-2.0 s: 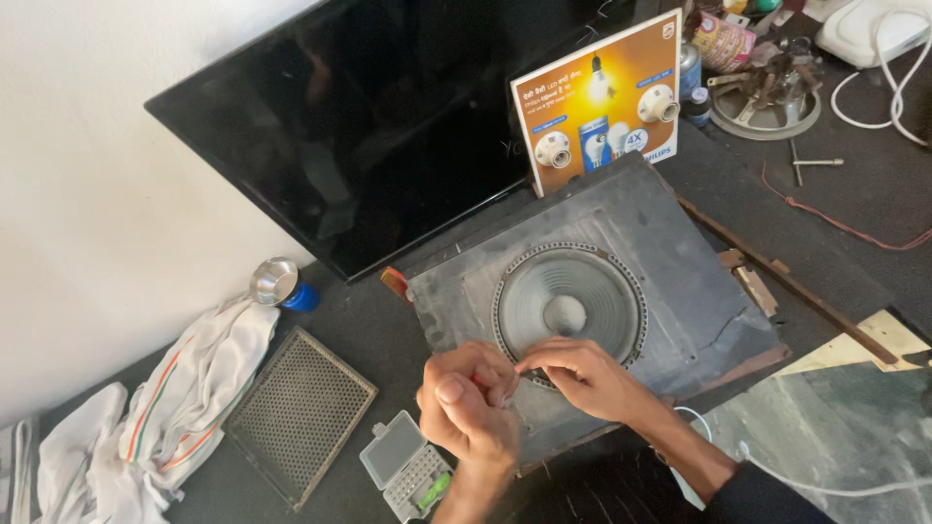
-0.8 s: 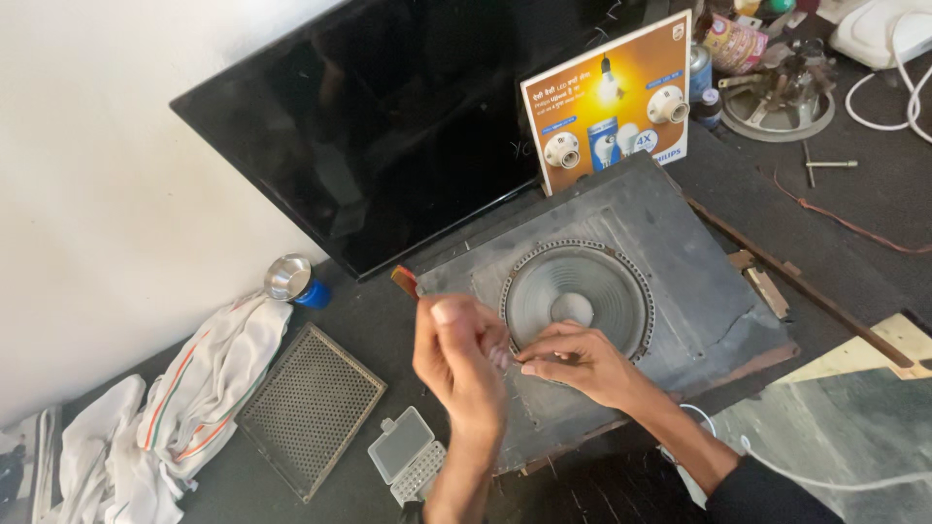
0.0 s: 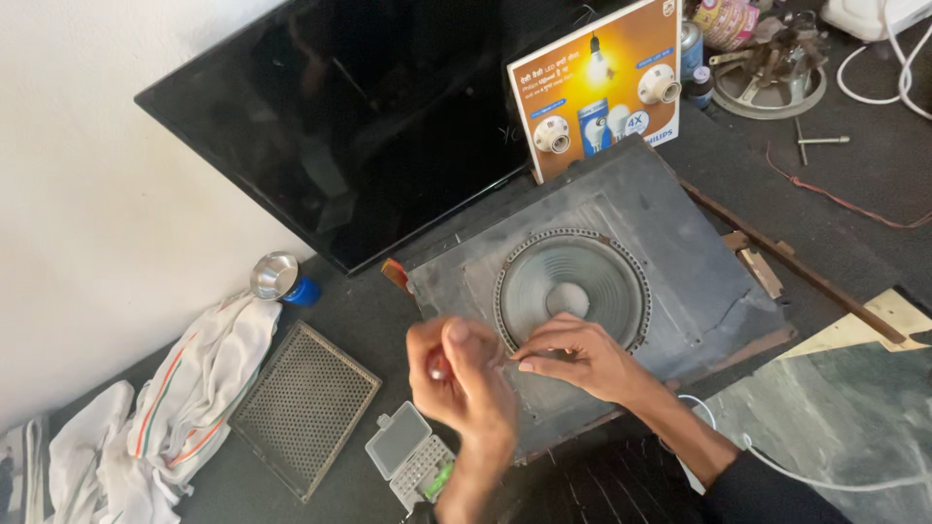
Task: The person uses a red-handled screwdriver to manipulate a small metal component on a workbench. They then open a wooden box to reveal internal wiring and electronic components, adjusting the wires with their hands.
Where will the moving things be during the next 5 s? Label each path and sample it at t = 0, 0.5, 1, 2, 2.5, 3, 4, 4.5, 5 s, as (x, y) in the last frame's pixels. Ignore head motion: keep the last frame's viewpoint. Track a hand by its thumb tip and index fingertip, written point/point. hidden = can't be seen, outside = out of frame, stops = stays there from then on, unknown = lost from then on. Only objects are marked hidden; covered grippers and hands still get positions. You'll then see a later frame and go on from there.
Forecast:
red-handled screwdriver: (446, 367) (460, 332) (479, 358) (483, 342) (485, 354) (480, 329) (483, 328) (502, 362) (482, 377)
left hand: (457, 324)/(465, 332) (488, 353)/(487, 359) (464, 325)/(482, 339) (522, 339)/(515, 358) (466, 317)/(492, 340) (494, 290)/(496, 338) (517, 300)/(515, 340) (533, 341)/(536, 361) (448, 369)/(488, 371)
right hand: (527, 372)/(518, 358) (530, 365)/(521, 357) (527, 377)/(519, 359) (534, 373)/(530, 358) (528, 374)/(519, 360) (530, 371)/(524, 359) (537, 369)/(532, 356) (556, 356)/(539, 344) (555, 359)/(526, 351)

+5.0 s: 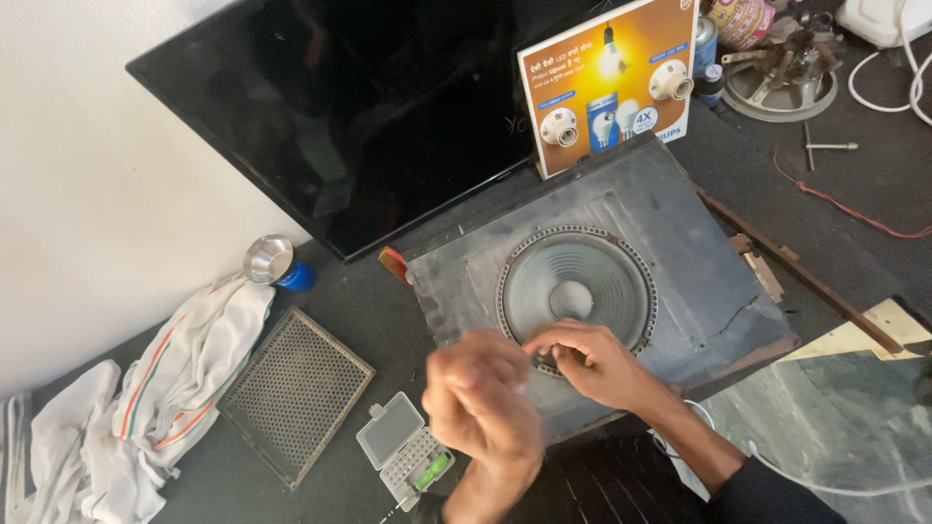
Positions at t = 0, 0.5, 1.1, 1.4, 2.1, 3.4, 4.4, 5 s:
red-handled screwdriver: (492, 378) (477, 364) (512, 307) (490, 300) (520, 276) (513, 277) (495, 251) (508, 256)
left hand: (457, 369)/(497, 372) (508, 365)/(524, 373) (504, 217)/(533, 259) (456, 235)/(481, 254) (521, 206)/(536, 207) (511, 210)/(525, 237) (524, 208)/(527, 238) (551, 256)/(543, 271)
right hand: (557, 357)/(528, 348) (534, 368)/(531, 346) (530, 356)/(530, 345) stops

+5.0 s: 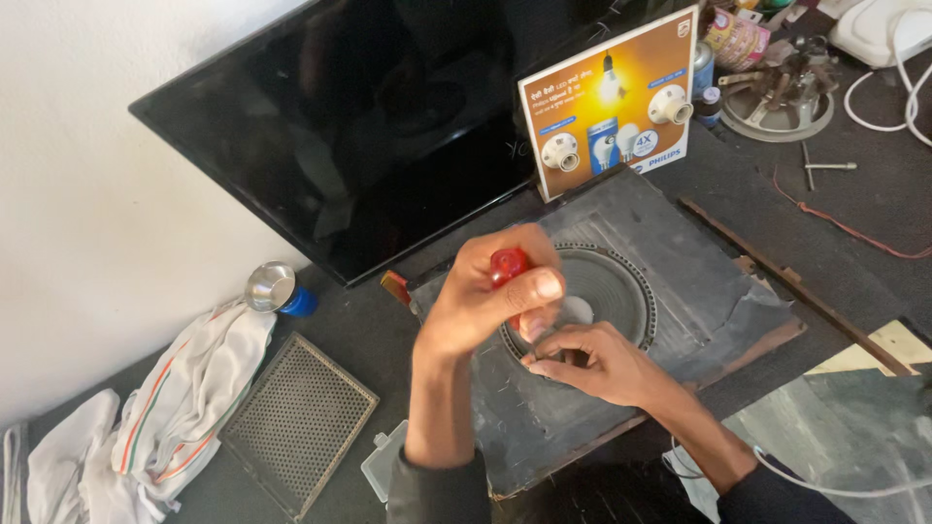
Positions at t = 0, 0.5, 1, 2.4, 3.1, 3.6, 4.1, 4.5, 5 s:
red-handled screwdriver: (513, 279) (494, 278) (519, 287) (462, 291) (493, 316) (498, 315) (490, 308) (504, 318) (497, 309)
left hand: (555, 279)/(547, 293) (528, 226)/(523, 258) (564, 256)/(549, 270) (479, 238)/(492, 266) (498, 227)/(502, 277) (507, 244)/(506, 283) (464, 227)/(493, 263) (509, 252)/(519, 269) (495, 226)/(503, 274)

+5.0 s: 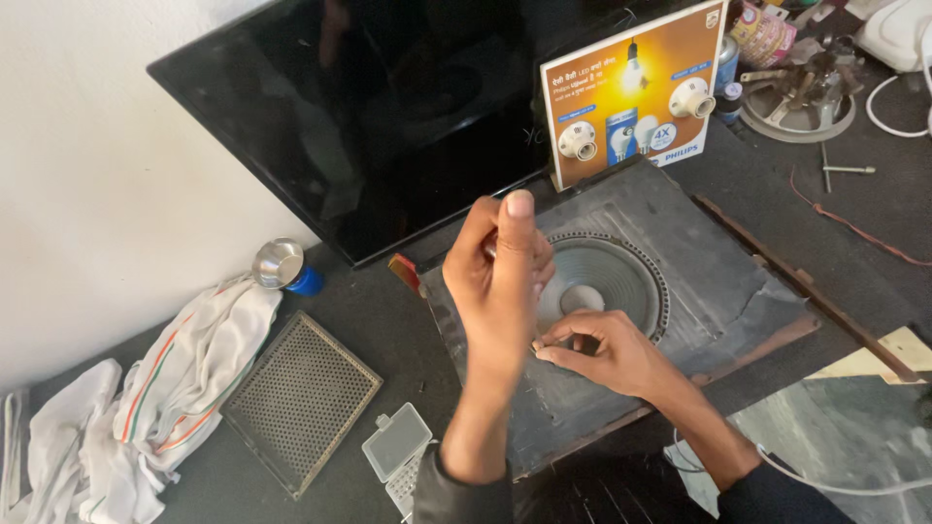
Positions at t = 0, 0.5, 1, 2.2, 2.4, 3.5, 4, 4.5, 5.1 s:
red-handled screwdriver: (515, 288) (524, 293) (511, 269) (483, 293) (501, 279) (544, 268) (521, 275) (524, 284) (517, 295)
left hand: (517, 204)/(522, 253) (527, 202)/(517, 250) (537, 213)/(541, 242) (458, 240)/(467, 238) (471, 253)/(491, 208) (557, 278)/(526, 220) (547, 262)/(492, 223) (553, 287)/(502, 211) (558, 306)/(517, 241)

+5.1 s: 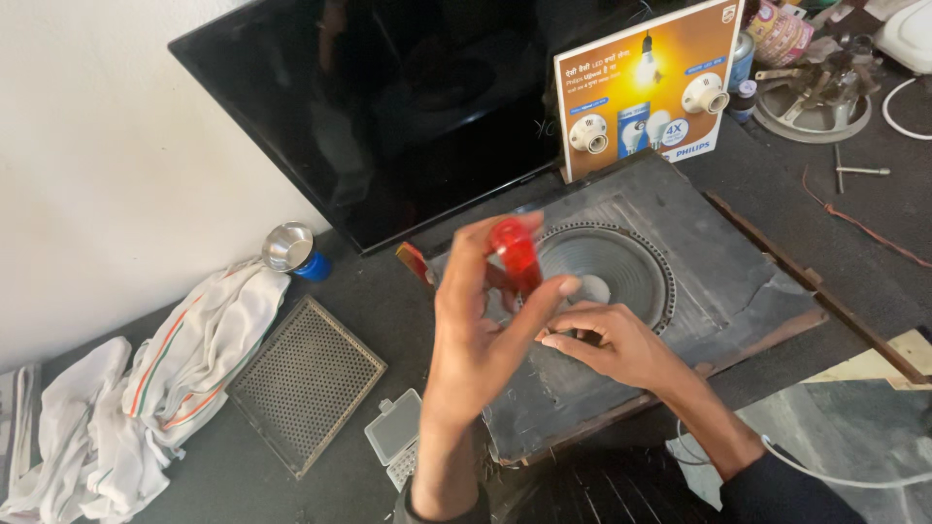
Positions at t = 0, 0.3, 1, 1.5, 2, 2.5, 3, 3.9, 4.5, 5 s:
red-handled screwdriver: (526, 277) (519, 267) (510, 270) (516, 265) (510, 248) (537, 250) (536, 254) (535, 248) (554, 223) (535, 209)
left hand: (567, 289)/(527, 223) (552, 251)/(494, 220) (570, 263)/(517, 182) (561, 274)/(507, 181) (535, 259)/(495, 182) (547, 263)/(535, 201) (559, 272)/(535, 205) (553, 268)/(521, 199) (554, 274)/(528, 202) (550, 356)/(544, 326)
right hand: (552, 343)/(542, 332) (552, 343)/(540, 330) (551, 340)/(539, 327) (552, 338)/(542, 327) (552, 337)/(539, 328) (553, 337)/(540, 330) (554, 336)/(540, 329) (554, 336)/(540, 329) (562, 323)/(544, 316) (560, 316)/(547, 309)

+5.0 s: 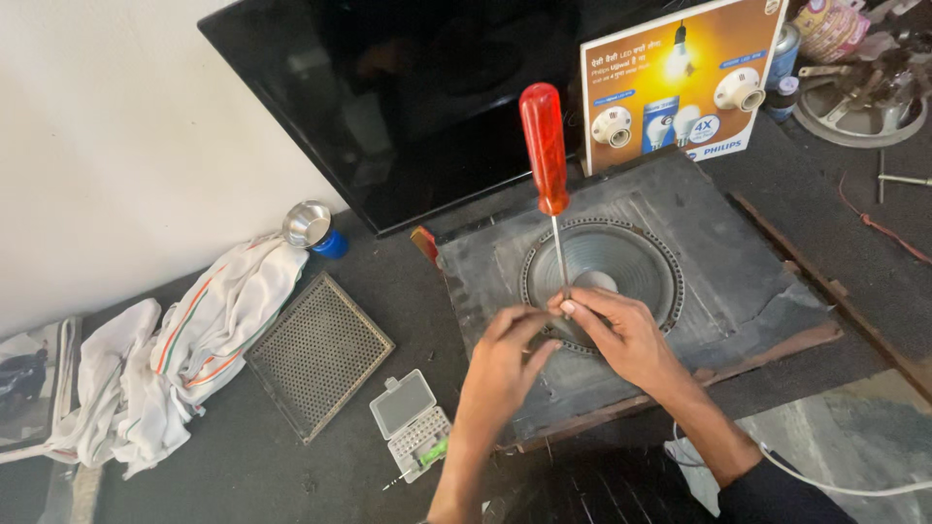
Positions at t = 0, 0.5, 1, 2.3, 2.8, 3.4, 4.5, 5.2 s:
red-handled screwdriver: (552, 196) (548, 189) (515, 197) (638, 193) (586, 198) (542, 211) (572, 222) (591, 212)
small metal screw: hidden (558, 331) (553, 320) (492, 325) (470, 347) hidden hidden hidden
left hand: (557, 346)/(553, 316) (559, 337)/(546, 329) (548, 326)/(542, 314) (483, 330)/(484, 319) (466, 350)/(460, 347) (457, 352)/(455, 349) (552, 308)/(549, 277) (614, 298)/(607, 281)
right hand: (570, 307)/(557, 299) (569, 311)/(555, 299) (573, 309)/(557, 293) (566, 319)/(560, 309) (531, 337)/(525, 326) (505, 351)/(507, 336) (554, 345)/(550, 324) (623, 334)/(614, 314)

